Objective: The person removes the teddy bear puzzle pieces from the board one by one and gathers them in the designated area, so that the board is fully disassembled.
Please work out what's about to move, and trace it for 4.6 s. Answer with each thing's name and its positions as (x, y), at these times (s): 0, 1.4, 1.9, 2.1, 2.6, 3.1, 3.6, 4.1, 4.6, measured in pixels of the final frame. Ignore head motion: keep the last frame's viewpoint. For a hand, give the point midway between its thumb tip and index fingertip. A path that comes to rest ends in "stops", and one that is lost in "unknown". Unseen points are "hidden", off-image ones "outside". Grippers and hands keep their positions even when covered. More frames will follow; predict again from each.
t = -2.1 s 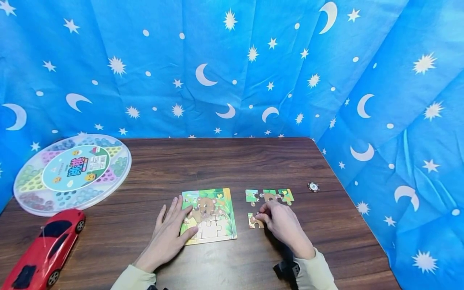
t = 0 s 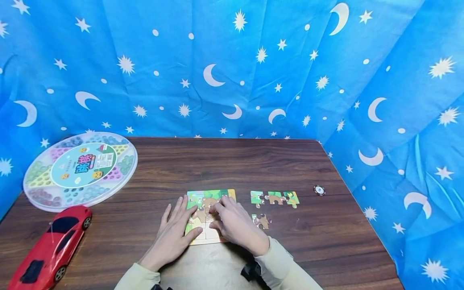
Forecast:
brown bear face puzzle piece: (211, 213) (211, 212) (212, 211) (212, 211) (211, 212) (210, 211) (211, 210) (263, 196) (292, 212)
right hand: (213, 218) (216, 216) (216, 214) (215, 215) (214, 217) (214, 215) (216, 211) (267, 194) (294, 207)

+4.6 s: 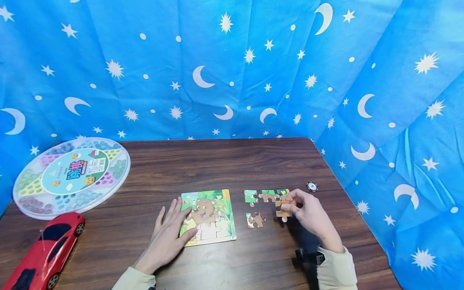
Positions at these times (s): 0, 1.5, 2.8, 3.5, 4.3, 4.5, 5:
brown bear face puzzle piece: (284, 209) (275, 216) stops
right hand: (287, 204) (278, 211) (217, 211) stops

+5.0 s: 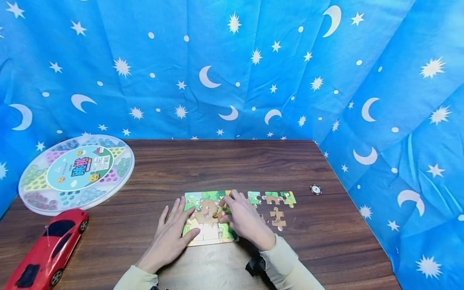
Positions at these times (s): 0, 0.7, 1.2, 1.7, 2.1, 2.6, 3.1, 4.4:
green and brown edge puzzle piece: (223, 212) (224, 211) (224, 211) (224, 211) (224, 212) (226, 213) (224, 215) (297, 217)
right hand: (222, 212) (223, 211) (222, 211) (224, 212) (224, 213) (225, 216) (223, 215) (299, 213)

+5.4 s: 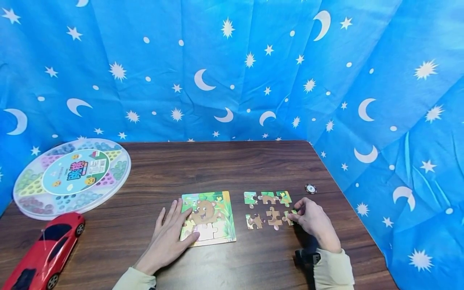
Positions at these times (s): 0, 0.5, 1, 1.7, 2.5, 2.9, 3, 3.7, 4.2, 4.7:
yellow-green corner puzzle piece with bear paw: (190, 233) (190, 233) (190, 233) (190, 233) (191, 232) (191, 232) (191, 232) (195, 229) (234, 217) (254, 237)
right hand: (296, 212) (288, 202) (224, 218) (200, 233) (196, 234) (196, 233) (196, 232) (200, 229) (237, 214) (260, 229)

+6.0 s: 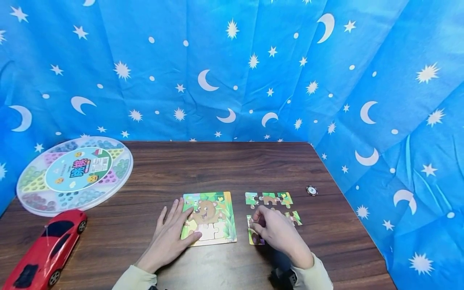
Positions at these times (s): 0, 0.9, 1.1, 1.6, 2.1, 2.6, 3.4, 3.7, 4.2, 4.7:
right hand: (256, 223) (208, 226) (205, 230) (201, 232) (204, 224) (204, 230) stops

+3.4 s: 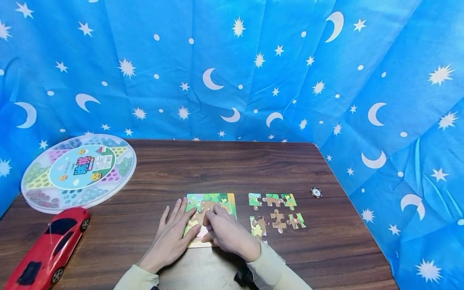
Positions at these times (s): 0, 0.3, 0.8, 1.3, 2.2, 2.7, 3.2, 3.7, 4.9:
pink and brown edge puzzle piece: (207, 233) (207, 233) (206, 232) (205, 232) (228, 228) (281, 237) stops
right hand: (209, 232) (210, 233) (207, 232) (207, 232) (232, 227) (284, 232) stops

